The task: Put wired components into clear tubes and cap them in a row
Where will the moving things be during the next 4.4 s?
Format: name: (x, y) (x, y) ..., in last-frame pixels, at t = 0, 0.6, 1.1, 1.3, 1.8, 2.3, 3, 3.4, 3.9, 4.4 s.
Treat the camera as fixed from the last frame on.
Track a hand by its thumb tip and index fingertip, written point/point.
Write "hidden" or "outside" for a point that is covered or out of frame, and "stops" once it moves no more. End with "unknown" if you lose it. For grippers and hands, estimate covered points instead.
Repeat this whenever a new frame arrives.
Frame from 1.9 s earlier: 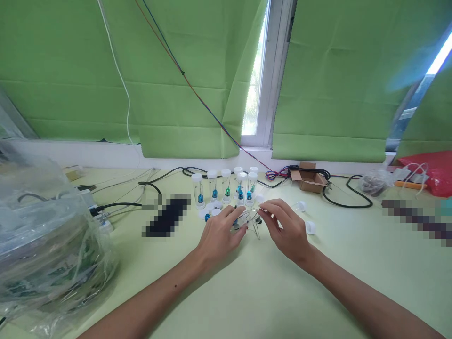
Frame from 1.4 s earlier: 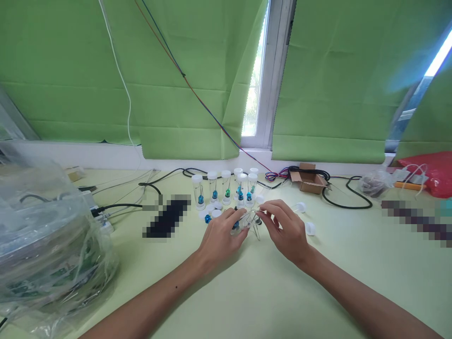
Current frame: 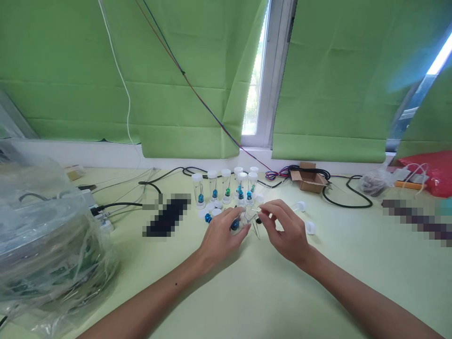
left hand: (248, 224)/(247, 213) (248, 226)/(248, 214) (251, 231)/(252, 220) (251, 231)/(252, 220) (252, 231)/(252, 222) (246, 215)/(241, 215) (246, 216)/(241, 214) (247, 217)/(241, 216) stops
right hand: (263, 215)/(258, 212) (268, 211)/(261, 209) (263, 214)/(259, 212) (265, 212)/(260, 212) (263, 213)/(261, 212) (265, 209)/(262, 204) (252, 221)/(241, 213) (251, 220)/(244, 216) (255, 219)/(245, 218) (268, 212)/(252, 199)

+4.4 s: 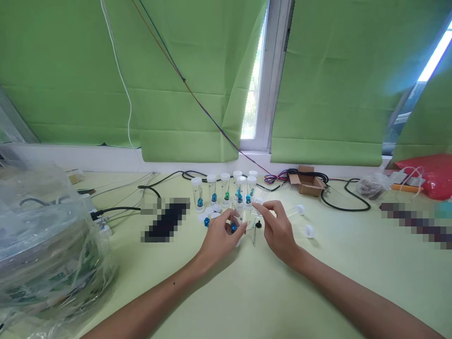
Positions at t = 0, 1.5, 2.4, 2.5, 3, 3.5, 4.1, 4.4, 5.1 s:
clear tube with blue wired component: (235, 223) (242, 226) (243, 226) (243, 226) (243, 225) (243, 226) (245, 230) (247, 229) (252, 225)
white tube cap: (257, 202) (259, 207) (257, 213) (257, 213) (258, 214) (257, 216) (262, 225) (265, 223) (279, 218)
left hand: (247, 222)/(242, 222) (245, 232)/(245, 227) (245, 231)/(244, 227) (245, 232)/(244, 227) (244, 231)/(244, 228) (243, 233)/(245, 226) (244, 238)/(246, 236) (251, 239)/(251, 224) (249, 230)/(247, 225)
right hand: (268, 215)/(252, 203) (264, 208)/(260, 201) (262, 206)/(256, 206) (263, 207)/(256, 208) (262, 209)/(257, 221) (262, 210)/(252, 212) (250, 225)/(253, 227) (253, 219)/(258, 227) (266, 208)/(271, 224)

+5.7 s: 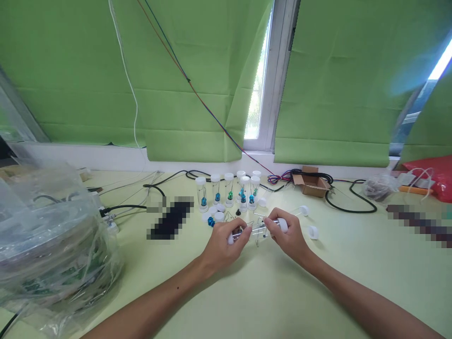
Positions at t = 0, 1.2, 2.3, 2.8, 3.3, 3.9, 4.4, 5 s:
left hand: (249, 227)/(247, 237) (248, 216)/(238, 236) (249, 216)/(237, 237) (240, 213)/(234, 231) (241, 216)/(234, 234) (242, 216)/(237, 234) (244, 216)/(236, 233) (258, 235)/(247, 242)
right hand: (265, 218)/(272, 230) (265, 227)/(263, 230) (265, 225)/(265, 230) (272, 204)/(264, 221) (271, 209)/(269, 224) (275, 207)/(271, 225) (275, 207)/(268, 224) (270, 210)/(267, 222)

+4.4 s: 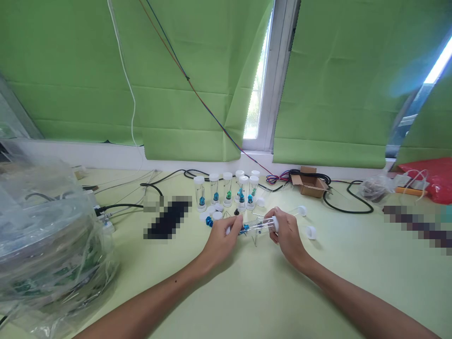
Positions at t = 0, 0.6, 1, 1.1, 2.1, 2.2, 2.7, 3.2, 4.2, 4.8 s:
clear tube with blue wired component: (253, 227) (254, 230) (254, 233) (254, 233) (256, 221) (257, 220) (255, 217) stops
white tube cap: (275, 223) (278, 220) (274, 218) (273, 216) (260, 205) (260, 203) (259, 201) (258, 200) stops
left hand: (243, 216)/(234, 233) (256, 235)/(245, 242) (259, 246)/(248, 246) (261, 249)/(250, 246) (251, 234)/(251, 215) (244, 230)/(246, 209) (242, 224)/(238, 217) (242, 223)/(240, 215) (227, 217)/(227, 212) (227, 217)/(228, 213)
right hand: (273, 207)/(266, 224) (268, 210)/(265, 222) (264, 212)/(264, 215) (264, 213)/(263, 210) (252, 222)/(265, 225) (252, 220)/(265, 223) (251, 224)/(254, 217) (251, 224)/(253, 217) (249, 227)/(251, 218) (255, 214)/(262, 193)

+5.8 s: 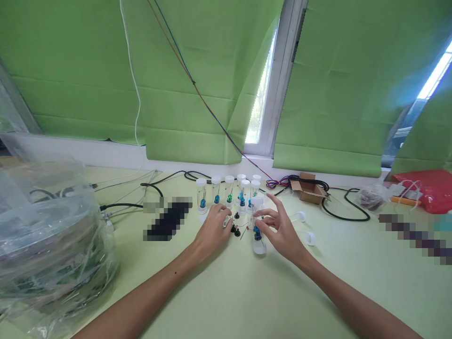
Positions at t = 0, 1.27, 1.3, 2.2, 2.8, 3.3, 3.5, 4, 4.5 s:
clear tube with blue wired component: (258, 228) (270, 194) (270, 194) (274, 198) stops
white tube cap: (258, 202) (274, 179) (274, 179) (277, 184) stops
left hand: (231, 218)/(234, 218) (237, 226)/(242, 230) (238, 226)/(242, 230) (238, 224)/(241, 230) (239, 224)/(242, 230) (239, 225)/(243, 232) stops
right hand: (258, 219)/(266, 194) (269, 188)/(270, 179) (270, 188)/(270, 180) (275, 191)/(274, 184) (270, 190)/(270, 194) (263, 208)/(263, 210) (260, 209)/(259, 207) (260, 211)/(256, 204) (262, 212)/(255, 206)

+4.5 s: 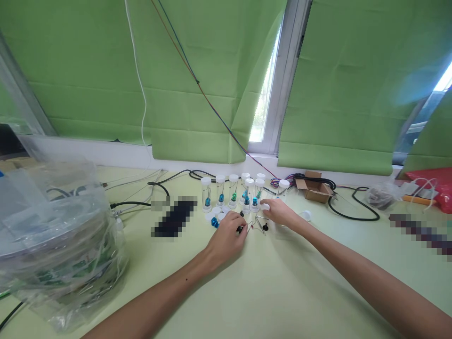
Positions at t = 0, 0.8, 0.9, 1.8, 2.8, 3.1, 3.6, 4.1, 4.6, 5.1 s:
empty clear tube with white base: (265, 205) (266, 204) (266, 204) (262, 205) (254, 212) (260, 228) (280, 207) (270, 208) stops
left hand: (246, 226)/(250, 232) (246, 226)/(249, 234) (246, 226)/(249, 234) (250, 218)/(252, 221) (253, 223)/(251, 215) (260, 236)/(262, 226) (248, 225)/(254, 222) (248, 224)/(254, 224) (248, 225)/(254, 224) (252, 235)/(257, 226)
right hand: (267, 210)/(260, 205) (271, 210)/(260, 205) (270, 209)/(260, 205) (272, 230)/(256, 215) (268, 228)/(261, 218) (264, 235)/(265, 219) (276, 210)/(277, 204) (270, 211)/(269, 203) (269, 209)/(271, 200) (271, 206)/(273, 195)

